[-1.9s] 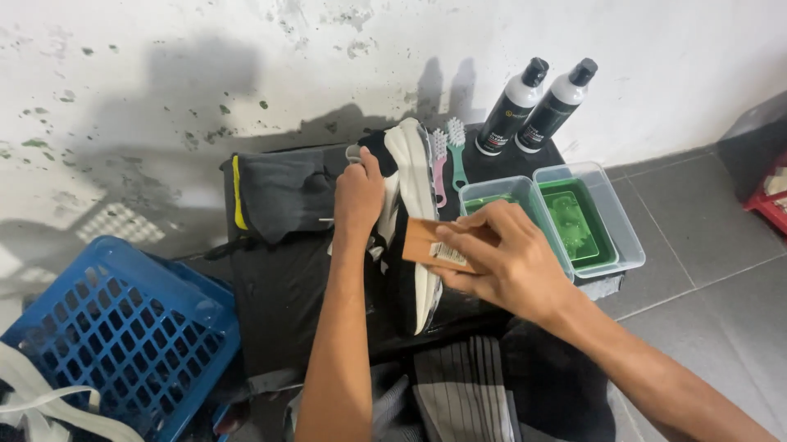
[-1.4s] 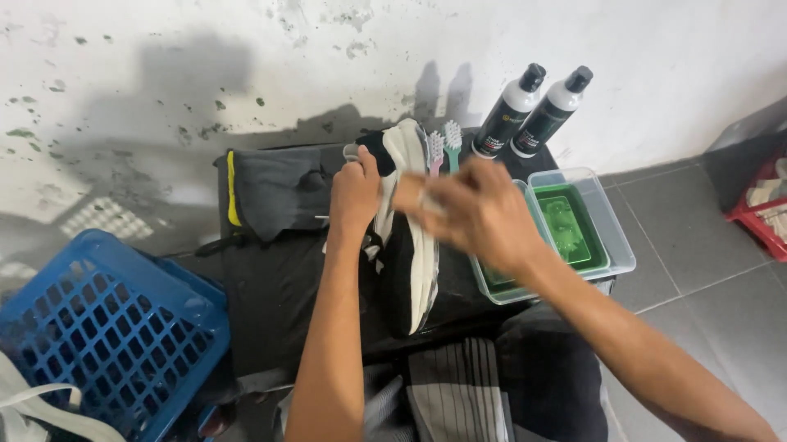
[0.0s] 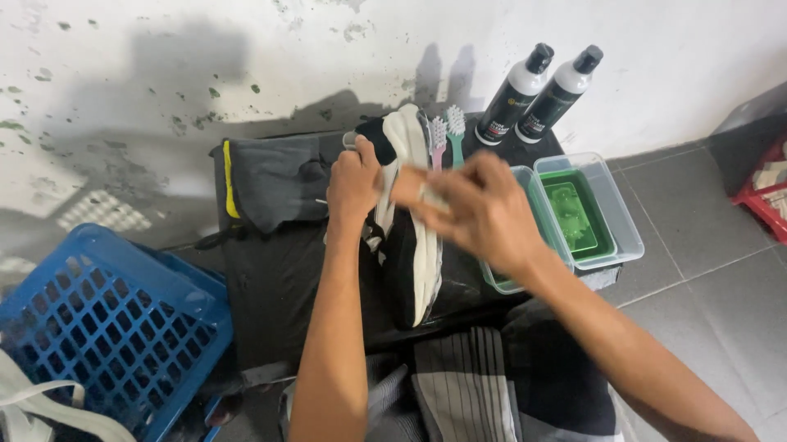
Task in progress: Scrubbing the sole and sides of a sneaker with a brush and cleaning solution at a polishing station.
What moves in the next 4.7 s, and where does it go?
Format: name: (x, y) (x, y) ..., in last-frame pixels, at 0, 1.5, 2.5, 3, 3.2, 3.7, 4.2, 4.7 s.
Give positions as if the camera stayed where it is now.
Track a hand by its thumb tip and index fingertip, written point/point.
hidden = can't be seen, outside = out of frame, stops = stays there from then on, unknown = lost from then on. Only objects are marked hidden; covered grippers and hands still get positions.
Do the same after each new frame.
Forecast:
wooden scrub brush: (429, 193) (437, 272) (441, 256) (438, 317) (427, 214) (416, 142) (389, 100) (389, 100)
left hand: (363, 147)/(366, 174) (359, 137)/(372, 182) (353, 137)/(373, 182) (356, 135)/(365, 183) (355, 135)/(364, 172) (350, 150)/(349, 145) (351, 137)/(367, 184) (352, 134)/(376, 173)
right hand: (420, 202)/(431, 183) (436, 284)/(440, 259) (442, 279)/(442, 244) (444, 342)/(441, 310) (424, 226)/(430, 201) (411, 165)/(419, 139) (384, 112)/(402, 95) (380, 108)/(401, 86)

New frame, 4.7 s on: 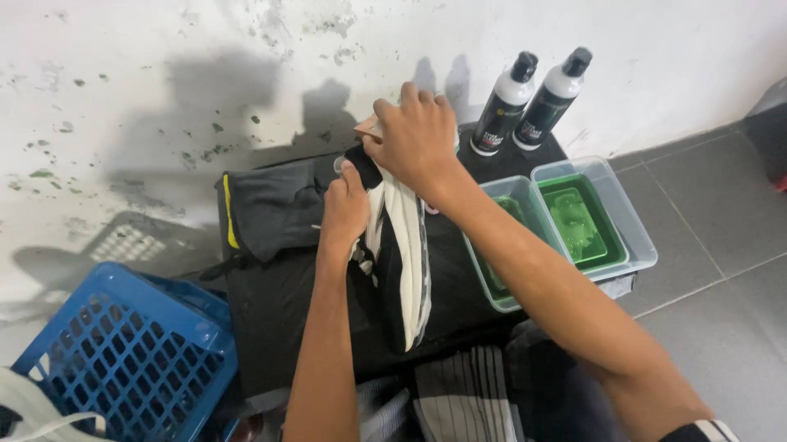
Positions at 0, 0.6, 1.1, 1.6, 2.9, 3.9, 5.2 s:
wooden scrub brush: (379, 129) (370, 127) (368, 130) (382, 165) (400, 171) (423, 221) (438, 282)
left hand: (345, 164)/(372, 199) (348, 165)/(373, 203) (353, 172)/(369, 191) (365, 185)/(357, 170) (353, 169)/(367, 200) (346, 168)/(363, 201) (345, 167)/(367, 205)
right hand: (370, 138)/(389, 115) (363, 135)/(378, 116) (358, 136)/(377, 119) (370, 174)/(394, 157) (386, 178)/(406, 158) (416, 241)/(422, 208) (440, 309)/(435, 271)

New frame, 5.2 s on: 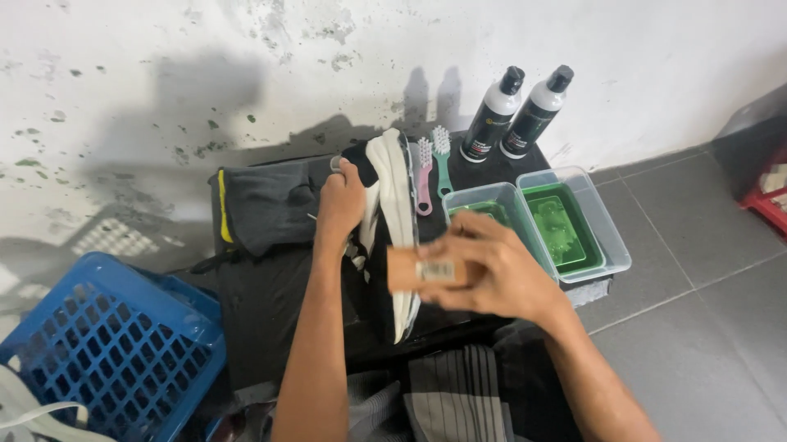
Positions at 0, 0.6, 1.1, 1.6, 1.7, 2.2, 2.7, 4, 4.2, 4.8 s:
wooden scrub brush: (429, 269) (409, 169) (406, 156) (419, 184) (423, 175) (424, 195) (422, 207) (419, 172) (401, 148) (396, 149)
right hand: (431, 296)/(427, 259) (398, 183)/(416, 157) (391, 164)/(419, 152) (418, 205)/(420, 174) (418, 195)/(420, 166) (420, 218)/(417, 184) (423, 234)/(421, 200) (416, 195)/(415, 160) (395, 168)/(401, 132) (390, 167)/(392, 136)

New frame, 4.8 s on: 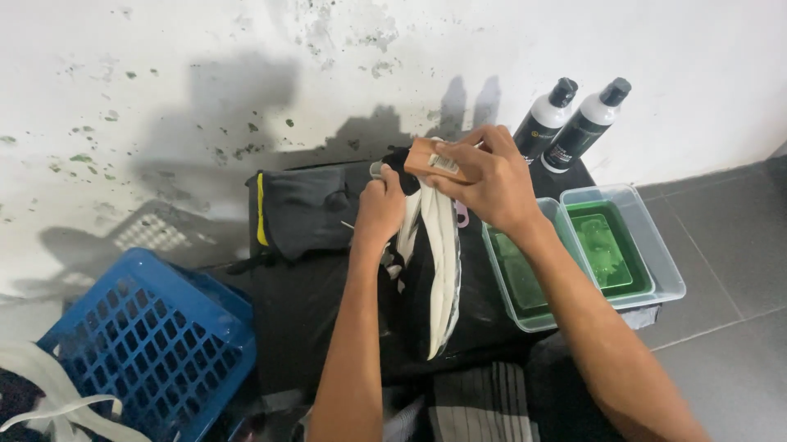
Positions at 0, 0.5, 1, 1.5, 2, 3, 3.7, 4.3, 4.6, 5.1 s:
wooden scrub brush: (440, 162) (456, 188) (446, 191) (448, 201) (451, 181) (443, 182) (454, 203) (462, 210) (456, 184) (436, 160)
right hand: (433, 180)/(438, 148) (447, 207)/(457, 178) (439, 206)/(453, 181) (440, 220)/(447, 190) (442, 198)/(450, 172) (433, 199)/(440, 171) (446, 227)/(450, 195) (457, 235)/(459, 204) (449, 205)/(457, 176) (417, 173)/(442, 154)

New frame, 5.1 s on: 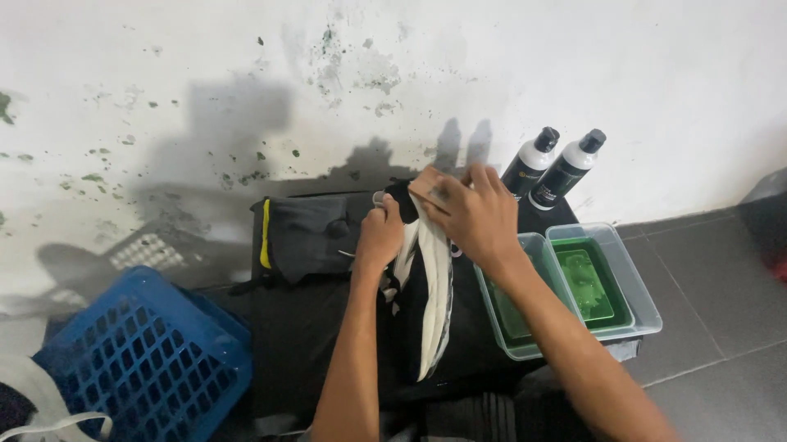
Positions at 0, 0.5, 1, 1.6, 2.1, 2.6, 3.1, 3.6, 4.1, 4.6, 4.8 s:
wooden scrub brush: (437, 192) (431, 164) (440, 201) (436, 200) (434, 203) (448, 226) (447, 317) (442, 355) (432, 174) (446, 312) (445, 378)
right hand: (419, 203)/(442, 187) (418, 172)/(440, 159) (426, 209)/(454, 197) (421, 211)/(448, 199) (422, 215)/(446, 205) (440, 243)/(455, 223) (443, 328)/(446, 309) (438, 369)/(442, 347) (424, 186)/(441, 168) (440, 325)/(452, 293) (443, 397)/(440, 363)

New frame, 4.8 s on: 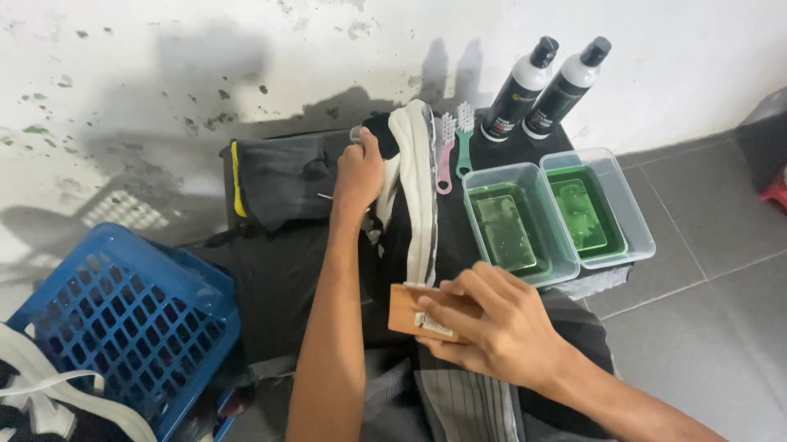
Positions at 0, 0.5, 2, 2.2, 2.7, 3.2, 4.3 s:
wooden scrub brush: (430, 314) (418, 107) (405, 93) (408, 112) (429, 327) (427, 134) (446, 235)
left hand: (366, 133)/(377, 173) (362, 133)/(379, 176) (362, 133)/(373, 172) (363, 135)/(375, 170) (358, 136)/(371, 153) (360, 135)/(380, 170) (359, 133)/(375, 172)
right hand: (429, 334)/(424, 299) (406, 118)/(428, 101) (398, 102)/(421, 85) (405, 122)/(422, 104) (424, 341)/(427, 316) (418, 144)/(435, 125) (438, 254)/(446, 225)

